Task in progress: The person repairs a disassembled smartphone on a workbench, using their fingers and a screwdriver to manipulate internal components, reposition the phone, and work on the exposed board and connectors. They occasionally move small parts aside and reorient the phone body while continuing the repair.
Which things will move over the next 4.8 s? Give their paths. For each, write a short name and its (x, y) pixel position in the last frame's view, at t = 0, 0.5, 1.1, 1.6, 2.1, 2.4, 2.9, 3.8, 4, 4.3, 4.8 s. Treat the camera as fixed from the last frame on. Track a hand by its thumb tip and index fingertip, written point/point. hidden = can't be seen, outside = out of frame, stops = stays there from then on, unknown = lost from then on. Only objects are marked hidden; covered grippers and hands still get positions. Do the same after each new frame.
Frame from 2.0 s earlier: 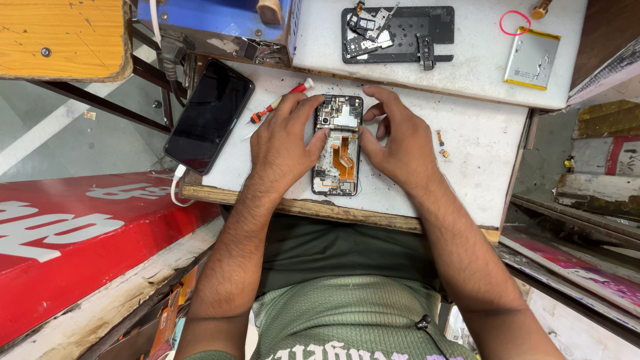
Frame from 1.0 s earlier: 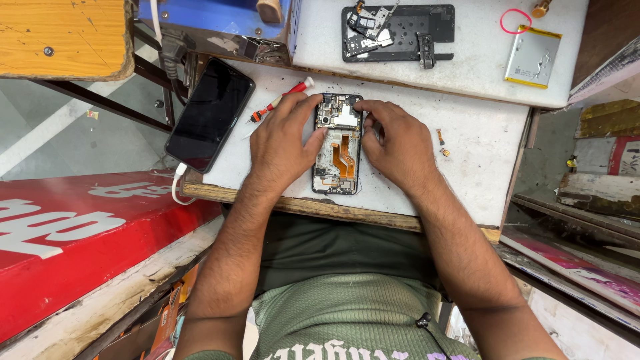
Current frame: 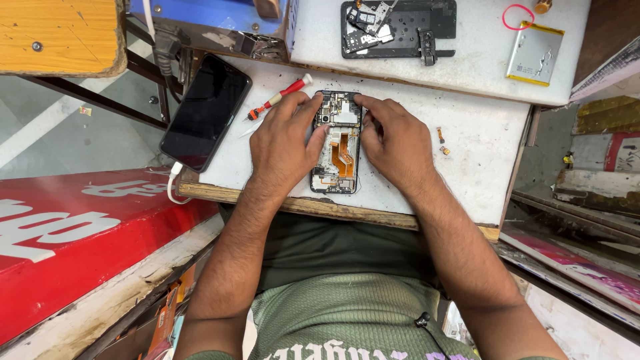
left hand: (326, 130)/(316, 98) (323, 130)/(313, 96) (324, 129)/(314, 100) (322, 130)/(314, 99) (325, 132)/(311, 95) (326, 131)/(311, 94) (326, 128)/(315, 97) (319, 110)/(314, 97) (330, 123)/(319, 104) (329, 129)/(319, 104) (327, 130)/(312, 96)
right hand: (371, 124)/(360, 99) (362, 123)/(357, 101) (348, 131)/(353, 102) (347, 130)/(350, 107) (348, 130)/(356, 92) (346, 133)/(354, 96) (350, 126)/(356, 92) (355, 125)/(351, 114) (360, 123)/(367, 108) (358, 128)/(368, 116) (355, 131)/(363, 91)

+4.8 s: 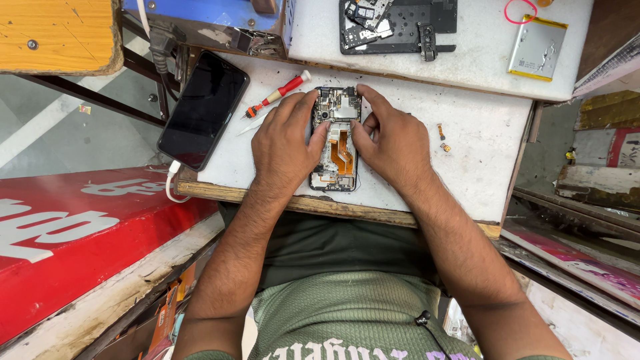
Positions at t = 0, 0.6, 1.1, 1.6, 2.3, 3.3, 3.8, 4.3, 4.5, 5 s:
left hand: (327, 127)/(311, 93) (326, 129)/(311, 95) (329, 128)/(313, 93) (329, 127)/(323, 94) (334, 130)/(324, 89) (321, 123)/(311, 97) (313, 122)/(310, 112) (312, 118)/(310, 107) (311, 118)/(310, 110) (306, 115)/(306, 105)
right hand: (355, 128)/(363, 88) (350, 130)/(359, 94) (346, 128)/(358, 91) (347, 127)/(358, 91) (349, 132)/(355, 99) (344, 123)/(353, 96) (341, 126)/(352, 94) (341, 126)/(353, 94) (342, 126)/(353, 95) (342, 124)/(345, 98)

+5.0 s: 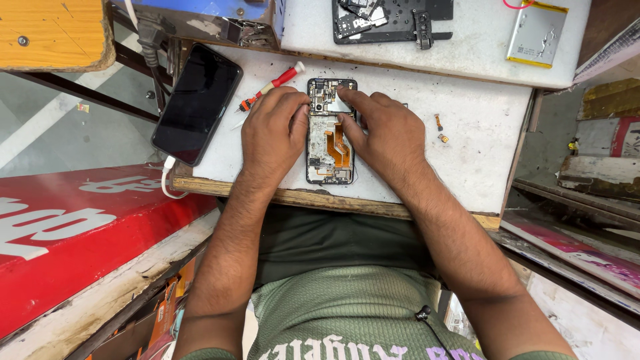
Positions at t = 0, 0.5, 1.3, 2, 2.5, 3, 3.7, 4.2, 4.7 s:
left hand: (304, 109)/(303, 99) (307, 117)/(312, 101) (308, 111)/(303, 108) (304, 113)/(300, 109) (312, 105)/(305, 106) (308, 91)/(301, 100) (308, 94)/(302, 103) (306, 92)/(302, 103) (304, 117)/(320, 95)

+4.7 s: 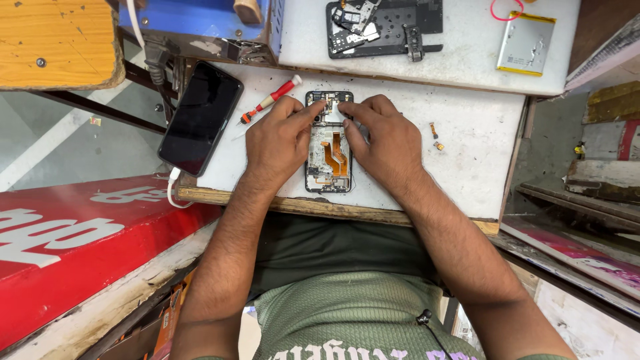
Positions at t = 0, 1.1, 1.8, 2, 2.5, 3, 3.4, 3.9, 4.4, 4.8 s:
left hand: (306, 126)/(321, 104) (309, 129)/(323, 105) (339, 173)/(336, 130) (339, 155)/(335, 136) (330, 133)/(326, 124) (330, 131)/(325, 123) (325, 132)/(326, 120) (319, 143)/(324, 128) (334, 130)/(322, 114) (330, 127)/(308, 121)
right hand: (347, 125)/(344, 109) (348, 130)/(338, 108) (362, 118)/(345, 99) (358, 118)/(347, 101) (357, 122)/(348, 113) (356, 124)/(347, 113) (347, 131)/(346, 116) (356, 124)/(347, 115) stops

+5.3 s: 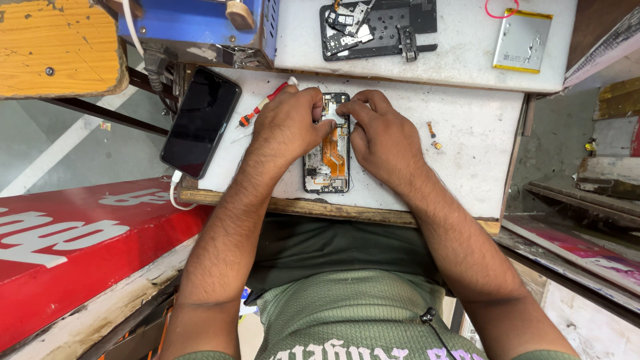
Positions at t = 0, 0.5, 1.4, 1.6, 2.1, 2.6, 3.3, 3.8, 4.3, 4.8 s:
tiny camera module: (436, 145) (436, 145) (436, 145) (436, 145) (436, 145) (438, 146) (417, 162) (350, 167) (316, 117) (318, 120)
left hand: (331, 127)/(315, 118) (338, 123)/(325, 112) (340, 177)/(333, 145) (341, 179)/(335, 142) (340, 173)/(335, 143) (346, 167)/(337, 134) (325, 159)/(326, 144) (347, 173)/(346, 160) (316, 121)/(310, 109) (312, 121)/(308, 112)
right hand: (362, 130)/(345, 112) (355, 124)/(347, 109) (340, 135)/(346, 112) (341, 132)/(347, 112) (441, 114)/(438, 102) (440, 155)/(447, 136) (416, 164)/(425, 134) (353, 166)/(351, 142) (351, 166)/(346, 150) (349, 168)/(344, 156)

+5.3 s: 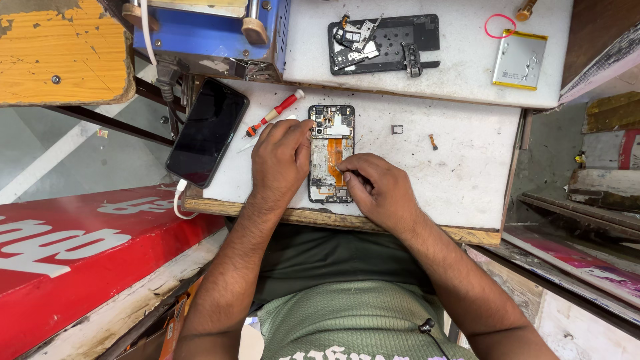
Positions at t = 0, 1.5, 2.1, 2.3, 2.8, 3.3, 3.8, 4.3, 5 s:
short orange flex cable: (433, 142) (433, 142) (433, 142) (433, 142) (433, 142) (431, 142) (371, 164) (342, 153) (339, 149)
left hand: (305, 135)/(309, 122) (306, 141)/(312, 121) (310, 145)/(316, 126) (310, 145)/(315, 126) (300, 143)/(306, 125) (299, 140)/(305, 125) (338, 163)/(334, 150) (339, 157)/(332, 151) (332, 149)/(327, 145)
right hand: (348, 176)/(343, 165) (332, 164)/(321, 145) (336, 164)/(327, 149) (333, 161)/(325, 146) (448, 143)/(447, 130) (432, 152)/(436, 138) (370, 168)/(373, 139) (341, 161)/(342, 132) (345, 154)/(349, 141)

